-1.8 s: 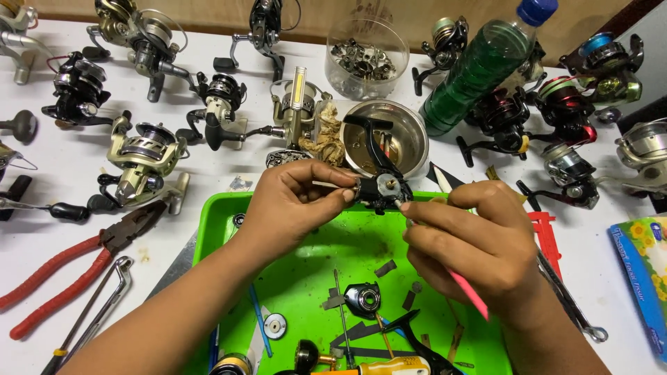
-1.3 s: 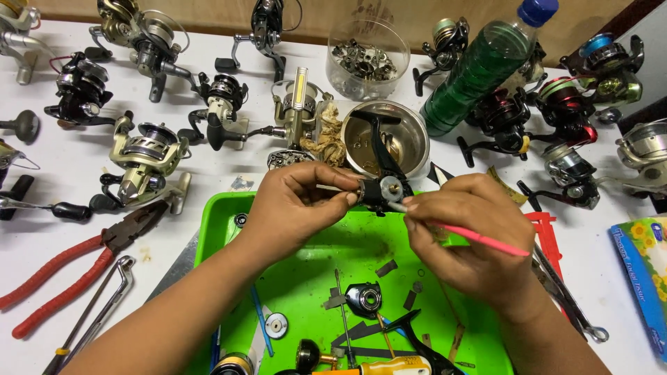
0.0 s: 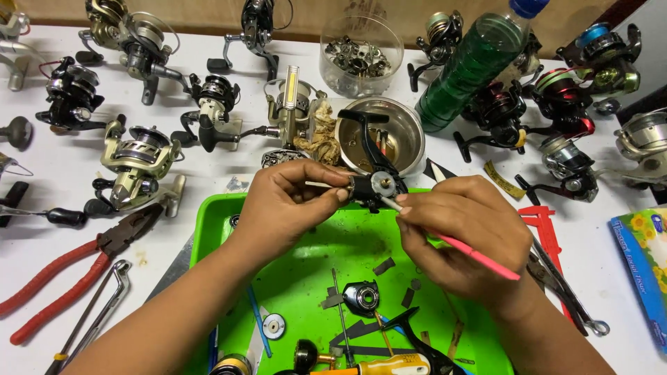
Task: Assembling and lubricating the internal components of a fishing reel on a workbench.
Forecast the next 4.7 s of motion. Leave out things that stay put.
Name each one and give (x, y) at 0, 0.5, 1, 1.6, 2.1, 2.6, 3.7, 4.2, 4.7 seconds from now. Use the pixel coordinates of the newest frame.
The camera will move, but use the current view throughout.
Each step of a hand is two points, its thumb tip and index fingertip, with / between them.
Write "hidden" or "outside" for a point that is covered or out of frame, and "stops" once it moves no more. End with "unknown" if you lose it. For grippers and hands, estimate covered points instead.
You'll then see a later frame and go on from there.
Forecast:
black open fishing reel body with silver gear: (379, 180) (366, 169) (355, 155) (355, 155) (355, 155) (356, 155) (385, 202) (392, 218) (389, 223)
small pink-handled brush: (448, 239) (635, 190) (499, 298) (478, 293) (488, 276) (475, 290) (456, 297) stops
left hand: (346, 195)/(345, 187) (332, 185)/(330, 175) (318, 172)/(313, 165) (319, 172)/(314, 164) (320, 172)/(314, 164) (321, 173)/(316, 164) (348, 208)/(350, 201) (353, 214)/(347, 221) (348, 225)/(352, 225)
right hand: (401, 216)/(404, 214) (585, 171)/(608, 179) (482, 291)/(474, 274) (465, 285)/(457, 271) (468, 266)/(466, 257) (470, 281)/(461, 270) (380, 239)/(370, 178) (390, 254)/(379, 207) (389, 258)/(379, 210)

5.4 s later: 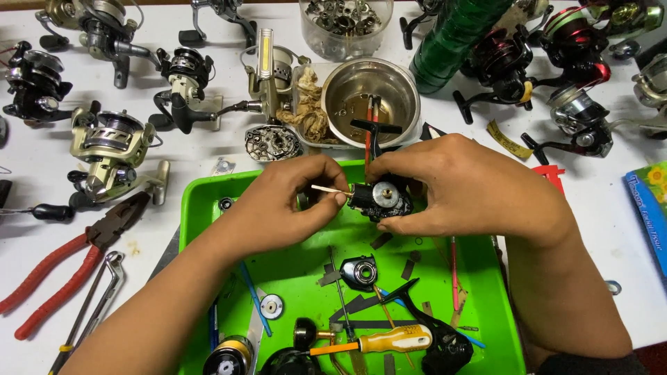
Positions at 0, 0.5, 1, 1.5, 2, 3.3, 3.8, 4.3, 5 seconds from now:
black open fishing reel body with silver gear: (382, 192) (382, 194) (372, 187) (365, 169) (367, 171) (374, 192) stops
small pink-handled brush: (453, 265) (453, 265) (453, 265) (453, 265) (454, 258) (446, 188) (448, 195) (449, 192) (442, 206)
left hand: (339, 195)/(345, 193) (346, 195)/(348, 188) (343, 204)/(347, 183) (337, 187)/(341, 169) (339, 190)/(344, 171) (348, 208)/(351, 187) (346, 207)/(351, 186) (343, 205)/(351, 186) (344, 202)/(349, 182)
right hand: (385, 228)/(369, 177) (384, 229)/(370, 179) (373, 222)/(362, 172) (463, 246)/(483, 239) (452, 252)/(471, 262) (448, 191)/(439, 185) (451, 198)/(437, 191) (450, 196)/(439, 189) (447, 206)/(431, 201)

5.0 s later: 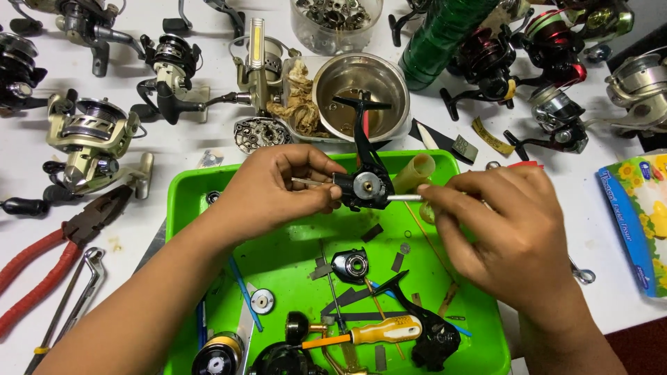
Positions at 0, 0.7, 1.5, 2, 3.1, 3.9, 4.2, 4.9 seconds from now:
small pink-handled brush: (435, 198) (426, 206) (425, 205) (431, 201) (434, 197) (491, 192) (495, 194) (527, 195)
right hand: (439, 198)/(424, 193) (424, 204)/(417, 201) (420, 203)/(409, 196) (427, 199)/(418, 194) (428, 196)/(418, 191) (485, 193)/(481, 183) (484, 196)/(477, 181) (527, 237)/(498, 164)

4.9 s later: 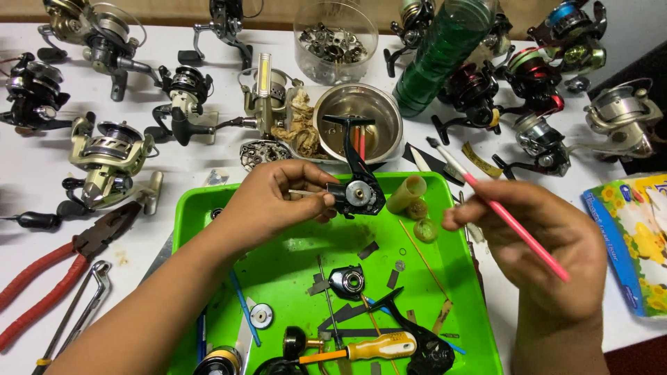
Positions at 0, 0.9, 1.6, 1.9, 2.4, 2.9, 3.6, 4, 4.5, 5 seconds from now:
black open fishing reel body with silver gear: (357, 190) (359, 194) (360, 195) (360, 195) (359, 196) (360, 198) (362, 200) stops
small pink-handled brush: (499, 210) (448, 220) (455, 226) (451, 234) (431, 240) (438, 233) (427, 239) (429, 237) (430, 230) (439, 232)
left hand: (331, 202)/(333, 188) (334, 208)/(336, 193) (332, 207)/(336, 194) (333, 207)/(336, 193) (335, 208)/(337, 193) (335, 211)/(338, 195) (335, 215)/(340, 196) (336, 217)/(340, 196) stops
right hand: (505, 250)/(480, 184) (439, 220)/(421, 218) (450, 226)/(438, 221) (448, 237)/(429, 229) (425, 241)/(409, 237) (425, 235)/(414, 230) (415, 245)/(410, 238) (420, 239)/(429, 230) (419, 235)/(414, 229) (428, 233)/(425, 228)

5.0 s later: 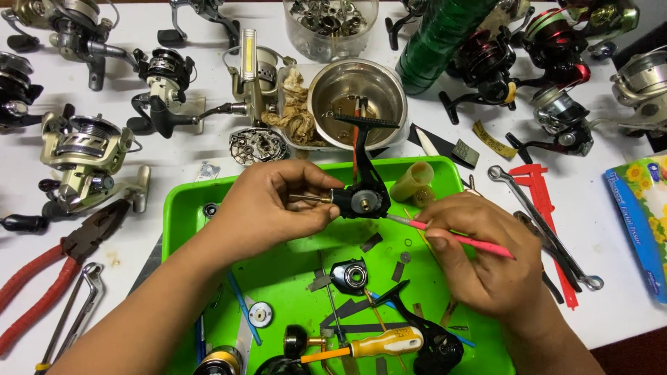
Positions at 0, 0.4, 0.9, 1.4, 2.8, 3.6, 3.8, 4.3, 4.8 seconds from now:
black open fishing reel body with silver gear: (364, 197) (363, 194) (363, 193) (363, 193) (352, 180) (355, 176) (355, 178) (368, 187) (368, 190)
small pink-handled brush: (447, 235) (452, 231) (434, 224) (435, 223) (461, 261) (439, 276) stops
left hand: (336, 216)/(339, 190) (335, 214)/(339, 187) (336, 214)/(338, 189) (335, 213)/(338, 188) (323, 193)/(324, 179) (326, 192)/(328, 174) (328, 193)/(329, 177) (328, 185)/(332, 177) (330, 197)/(326, 202)
right hand: (435, 233)/(431, 226) (444, 227)/(437, 223) (424, 224)/(420, 218) (429, 219)/(426, 215) (449, 272)/(449, 258) (399, 236)/(406, 172) (362, 225)/(349, 150) (373, 217)/(359, 171) (375, 220)/(360, 174)

